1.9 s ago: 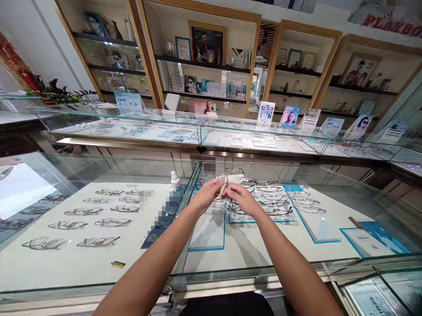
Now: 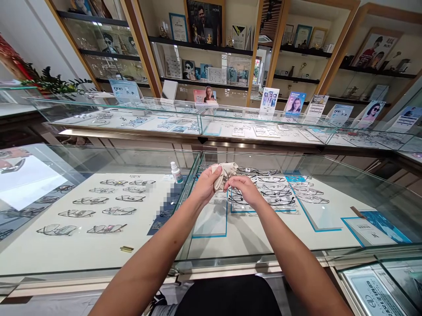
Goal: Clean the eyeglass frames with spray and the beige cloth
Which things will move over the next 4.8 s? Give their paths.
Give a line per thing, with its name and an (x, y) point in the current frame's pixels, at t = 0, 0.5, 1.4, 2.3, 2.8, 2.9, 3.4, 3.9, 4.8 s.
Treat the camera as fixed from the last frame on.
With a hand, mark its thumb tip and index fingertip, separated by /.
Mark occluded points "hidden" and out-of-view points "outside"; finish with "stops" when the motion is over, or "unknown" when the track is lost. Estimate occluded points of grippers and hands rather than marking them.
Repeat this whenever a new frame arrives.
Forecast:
beige cleaning cloth: (225, 173) (227, 170) (226, 174) (228, 186) stops
thin dark-rimmed eyeglasses: (226, 175) (228, 172) (226, 173) (235, 170) stops
left hand: (224, 167)/(226, 170) (230, 172)/(228, 174) (227, 169)/(225, 176) (234, 175)/(236, 184) (237, 179)/(237, 180) (235, 175)/(237, 179) (236, 176)/(238, 177) (236, 177)/(233, 182) (234, 175)/(236, 181)
right hand: (229, 182)/(226, 191) (230, 177)/(228, 186) (224, 183)/(224, 192) (234, 173)/(228, 175) (235, 173)/(232, 176) stops

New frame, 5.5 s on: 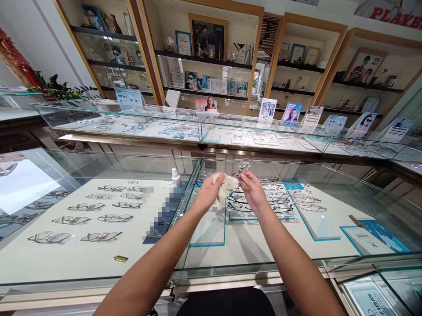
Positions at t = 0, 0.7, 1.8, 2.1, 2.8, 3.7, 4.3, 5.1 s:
beige cleaning cloth: (226, 187) (237, 232) (243, 236) stops
thin dark-rimmed eyeglasses: (241, 174) (251, 168) (233, 178) (232, 178) (230, 178) stops
left hand: (225, 173)/(226, 182) (248, 227)/(248, 230) (233, 185)/(225, 169) (232, 184)/(223, 170) (230, 181)/(219, 170) (227, 178)/(215, 169) stops
right hand: (241, 175)/(241, 176) (251, 170)/(252, 171) (241, 178)/(238, 180) (240, 178)/(237, 180) (236, 180)/(236, 174) (236, 178)/(244, 169) stops

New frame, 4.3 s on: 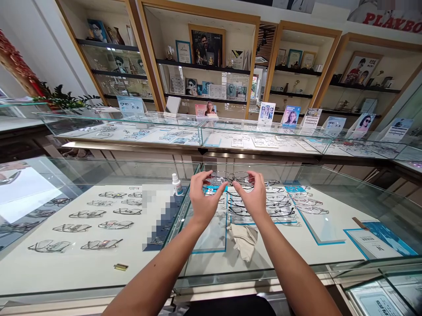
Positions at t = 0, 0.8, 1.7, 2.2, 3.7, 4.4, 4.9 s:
thin dark-rimmed eyeglasses: (229, 181) (228, 180) (229, 179) (231, 185) (204, 211) (211, 212) (211, 212)
left hand: (225, 182)/(212, 173) (226, 183)/(213, 173) (224, 181)/(214, 171) (230, 190)/(228, 173) (207, 211)/(205, 211) (208, 197)/(209, 197) (211, 192)/(210, 194)
right hand: (235, 182)/(246, 173) (236, 181)/(244, 175) (249, 174)/(245, 176) (236, 185)/(236, 189) (246, 179)/(245, 180) stops

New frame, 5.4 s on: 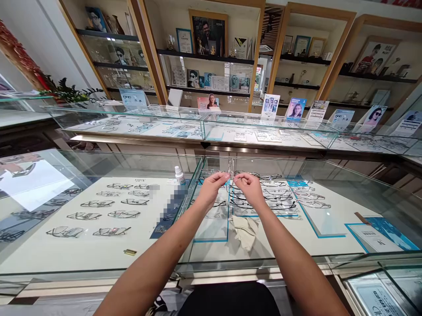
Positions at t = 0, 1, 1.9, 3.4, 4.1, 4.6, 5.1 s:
thin metal-rimmed eyeglasses: (231, 175) (232, 175) (232, 177) (228, 176) (230, 178) (244, 169) (248, 165)
left hand: (229, 176)/(229, 177) (230, 175)/(229, 177) (231, 177)/(229, 180) (228, 175)/(225, 177) (230, 180)/(229, 181) (195, 166)/(187, 158) (194, 166)/(187, 170)
right hand: (234, 180)/(234, 182) (242, 174)/(241, 177) (241, 176)/(237, 173) (231, 182)/(230, 174) (227, 185)/(228, 180) (241, 172)/(240, 172) (247, 169)/(244, 170)

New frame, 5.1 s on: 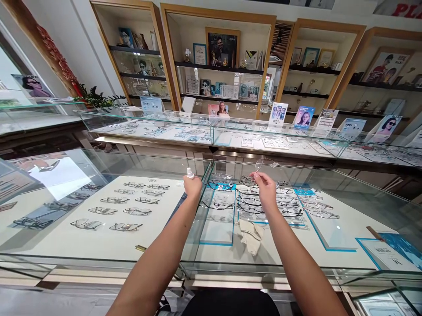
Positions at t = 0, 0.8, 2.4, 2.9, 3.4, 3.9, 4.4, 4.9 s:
beige cleaning cloth: (251, 236) (251, 236) (251, 236) (251, 236) (251, 236) (254, 233) (240, 197) (236, 178)
thin metal-rimmed eyeglasses: (256, 170) (244, 178) (248, 178) (248, 177) (255, 173) (256, 173) (256, 172) (246, 178)
small white spray bottle: (191, 177) (219, 183) hidden (194, 178) stops
left hand: (205, 169)/(198, 172) (214, 166)/(219, 189) unknown
right hand: (255, 174)/(253, 175) (245, 180)/(242, 184) (250, 178)/(247, 181) (250, 178)/(247, 181) (257, 175)/(254, 176) (258, 173)/(255, 175) (258, 173)/(255, 175) (247, 180)/(245, 183)

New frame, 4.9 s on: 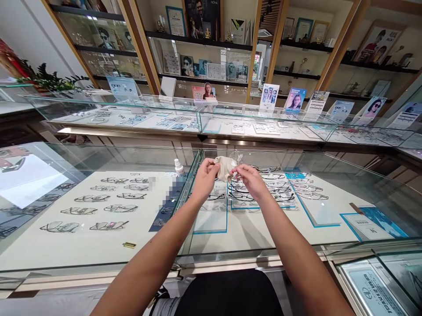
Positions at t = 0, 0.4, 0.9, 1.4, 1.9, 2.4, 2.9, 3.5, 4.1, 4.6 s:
beige cleaning cloth: (225, 168) (226, 169) (229, 166) (226, 169) (227, 166) (229, 169) (227, 170) (235, 182) stops
thin metal-rimmed eyeglasses: (235, 167) (229, 170) (228, 172) (226, 175) (226, 172) (228, 174) (226, 175) (237, 166) stops
left hand: (221, 163)/(217, 166) (222, 163)/(222, 169) (227, 165)/(230, 171) (227, 166)/(228, 168) (230, 174)/(230, 167) (225, 165)/(228, 170) (223, 163)/(227, 170) (234, 171)/(241, 173) (239, 181)/(240, 179) (236, 173)/(238, 178)
right hand: (237, 168)/(235, 172) (231, 173)/(230, 178) (229, 176)/(229, 181) (226, 179)/(224, 184) (230, 176)/(228, 179) (229, 176)/(228, 181) (226, 178)/(225, 182) (240, 167)/(237, 168) (236, 169)/(232, 171) (234, 170)/(232, 173)

